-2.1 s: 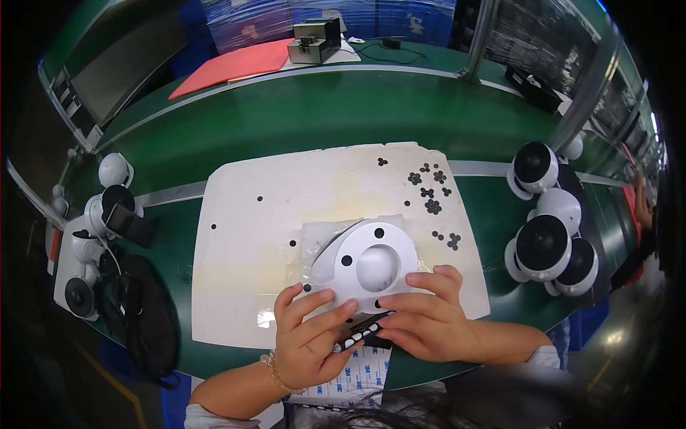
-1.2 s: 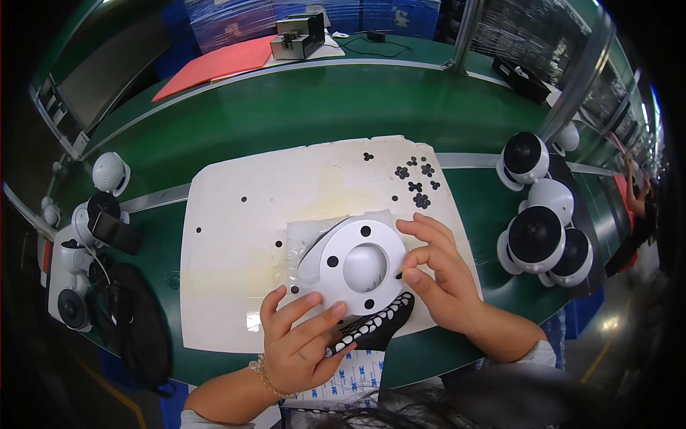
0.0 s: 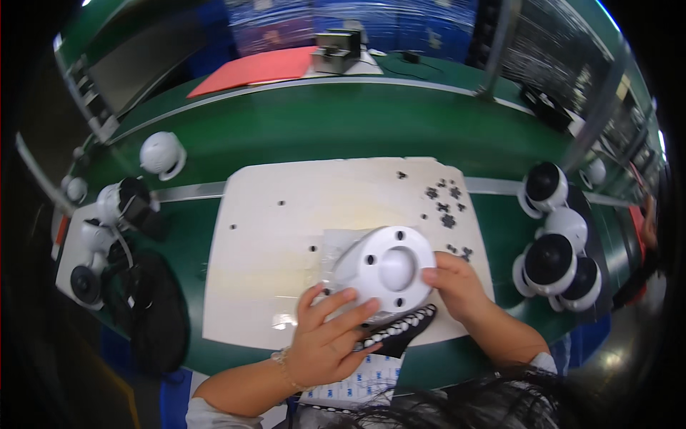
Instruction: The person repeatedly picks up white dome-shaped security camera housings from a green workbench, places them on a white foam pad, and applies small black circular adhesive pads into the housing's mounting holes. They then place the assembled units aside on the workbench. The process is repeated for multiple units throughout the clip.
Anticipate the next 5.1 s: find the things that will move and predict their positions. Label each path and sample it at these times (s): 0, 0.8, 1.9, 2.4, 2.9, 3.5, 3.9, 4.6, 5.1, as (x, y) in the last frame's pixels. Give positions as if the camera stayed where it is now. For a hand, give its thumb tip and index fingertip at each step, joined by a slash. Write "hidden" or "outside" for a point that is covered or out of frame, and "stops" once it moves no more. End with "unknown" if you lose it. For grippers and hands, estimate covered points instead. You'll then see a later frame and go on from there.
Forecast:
white dome camera housing: (384, 270) (554, 148) stops
white dome camera housing: (162, 154) (162, 154) (210, 138) (369, 266) (385, 268) stops
black adhesive pad sheet: (397, 328) (403, 359) hidden (397, 358) (361, 326) (362, 345) (363, 334) (355, 331) (357, 325)
left hand: (371, 347)/(359, 340) (366, 371)/(401, 362) (373, 369)/(396, 356) (352, 375)/(392, 351) (345, 337)/(345, 319) (343, 353)/(360, 334) (336, 348)/(351, 327) (334, 342)/(344, 322) (337, 332)/(335, 321)
right hand: (424, 271)/(411, 271) (429, 214)/(435, 197) (218, 169)/(218, 156) (421, 241)/(409, 230) (406, 325)/(409, 297) (412, 326)/(410, 316) (444, 296)/(440, 289) (424, 314)/(412, 302) (413, 325)/(413, 320)

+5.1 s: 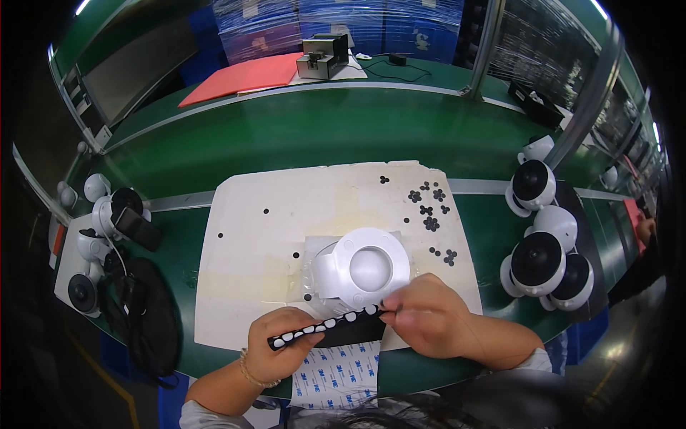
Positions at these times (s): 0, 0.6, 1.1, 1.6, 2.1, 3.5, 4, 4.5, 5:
white dome camera housing: (360, 271) (362, 277) (359, 281) (357, 283) (354, 284) (370, 278) stops
black adhesive pad sheet: (334, 328) (354, 337) (354, 342) (356, 341) (351, 343) (356, 338) stops
left hand: (319, 335)/(316, 325) (322, 355)/(338, 335) (327, 354)/(340, 337) (325, 352)/(342, 336) (324, 353)/(343, 336) (325, 348)/(338, 333) (320, 347)/(335, 333) (328, 349)/(334, 333) (328, 351)/(338, 333)
right hand: (389, 328)/(385, 324) (398, 248)/(403, 189) (399, 259)/(398, 219) (374, 266)/(385, 201) (372, 279)/(356, 261) (378, 346)/(375, 331) (406, 297)/(405, 290) (404, 304)/(403, 295) (399, 289)/(389, 280)

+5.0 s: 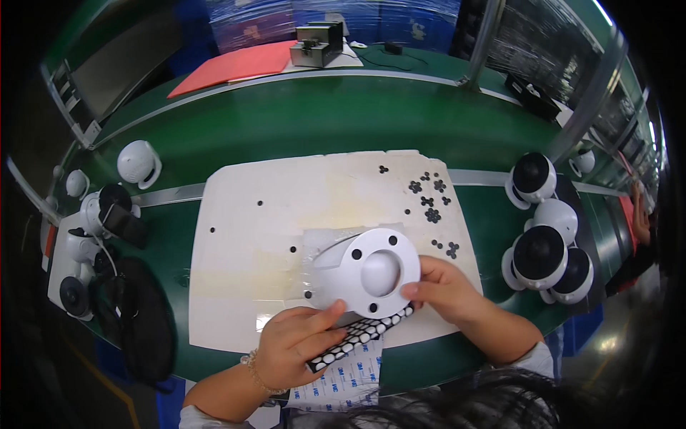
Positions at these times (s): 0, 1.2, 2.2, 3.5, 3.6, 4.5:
white dome camera housing: (366, 272) (460, 129) stops
white dome camera housing: (139, 163) (139, 163) (332, 272) (360, 276) stops
black adhesive pad sheet: (359, 336) hidden (378, 358) (334, 330) (337, 329) (339, 338)
left hand: (332, 352)/(342, 333) (352, 374)/(360, 364) (341, 375)/(367, 351) (318, 335)/(321, 319) (319, 336)/(321, 320) (327, 339)/(317, 337)
right hand: (405, 286)/(393, 276) (167, 203)/(172, 188) (404, 232)/(394, 230) (392, 340)/(391, 335) (401, 330)/(405, 316) (371, 353)/(371, 334)

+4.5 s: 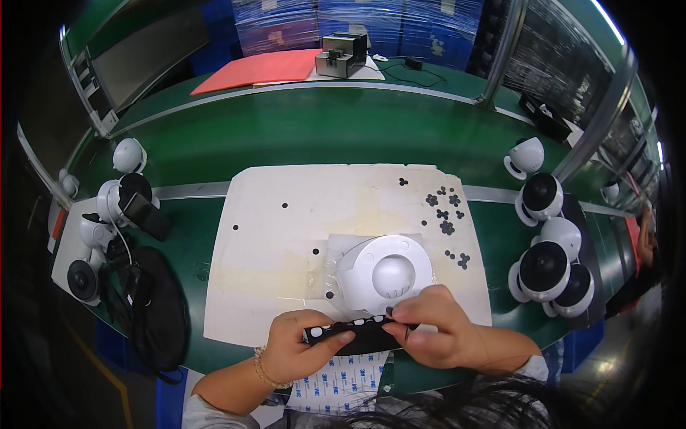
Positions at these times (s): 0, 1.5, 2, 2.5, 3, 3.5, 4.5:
black adhesive pad sheet: (359, 334) (380, 336) (376, 340) (376, 338) (374, 337) (377, 336) (381, 334)
left hand: (346, 336)/(336, 334) (345, 351)/(362, 336) (343, 356)/(363, 336) (348, 352)/(362, 334) stops
right hand: (390, 347)/(394, 327) (423, 274)/(423, 254) (393, 277)/(398, 231) (416, 310)/(417, 297) (408, 314)/(406, 311) (403, 334)/(409, 307) (431, 295)/(430, 291)

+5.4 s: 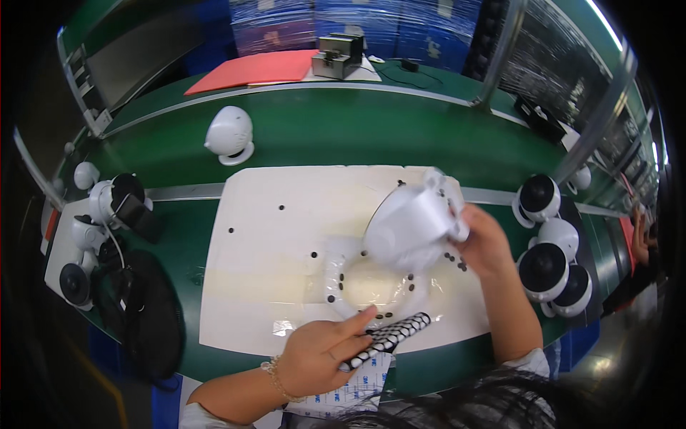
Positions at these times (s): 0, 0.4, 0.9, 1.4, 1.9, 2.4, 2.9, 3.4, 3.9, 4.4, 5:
white dome camera housing: (414, 223) (453, 143) (478, 150) stops
white dome camera housing: (229, 134) (229, 134) (242, 122) (367, 261) (391, 279) stops
black adhesive pad sheet: (388, 338) (402, 353) (400, 355) (397, 357) (368, 330) (363, 327) (368, 330) (364, 336) (358, 337) (381, 340) (380, 341)
left hand: (352, 359)/(367, 341) (366, 372)/(387, 357) (377, 385)/(396, 374) (362, 375)/(391, 360) (347, 333)/(341, 323) (342, 331)/(333, 324) (349, 338)/(338, 329) (352, 344)/(346, 334) (351, 346)/(342, 337) (351, 351)/(359, 340) (345, 350)/(357, 339)
right hand: (464, 211)/(449, 203) (431, 172)/(432, 170) (251, 166)/(260, 148) (417, 215)/(414, 222) (413, 331)/(421, 300) (436, 315)/(441, 295) (422, 325)/(430, 278) (427, 322)/(420, 300) (410, 354)/(412, 363) (437, 261)/(462, 195) (432, 283)/(427, 273)

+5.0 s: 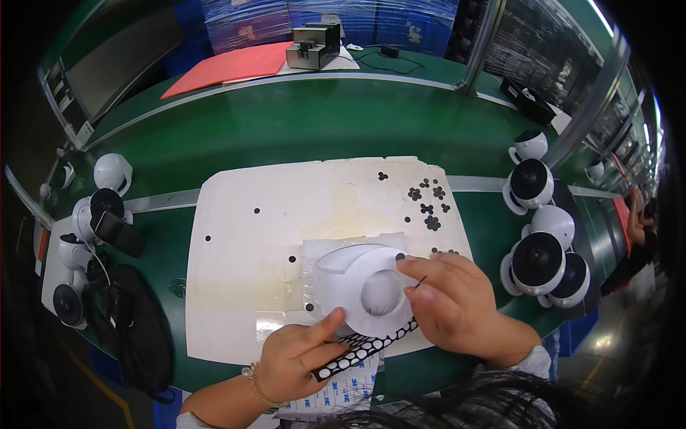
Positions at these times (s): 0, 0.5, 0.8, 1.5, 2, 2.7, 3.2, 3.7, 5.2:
white dome camera housing: (364, 287) (359, 289) (359, 289) (360, 287) (360, 286) (367, 286) (369, 287) (369, 285) (434, 136)
white dome camera housing: (113, 173) (113, 173) (113, 173) (113, 173) (113, 173) (113, 173) (113, 173) (113, 173) (203, 143)
black adhesive pad sheet: (364, 347) (364, 350) (364, 350) (358, 350) (359, 350) (360, 347) (362, 346) (362, 343) (390, 353)
left hand: (330, 358)/(340, 348) (338, 360)/(342, 350) (338, 360)/(344, 350) (337, 354)/(346, 346) (339, 352)/(347, 346) (330, 353)/(342, 342) (328, 353)/(342, 341) (337, 353)/(344, 341) (362, 368)/(381, 352)
right hand: (414, 290)/(405, 283) (381, 273)/(381, 214) (379, 277)/(377, 222) (381, 323)/(380, 319) (382, 329)/(375, 318) (412, 323)/(412, 317) (409, 320)/(408, 312) (405, 311)/(399, 287) (297, 143)/(299, 129)

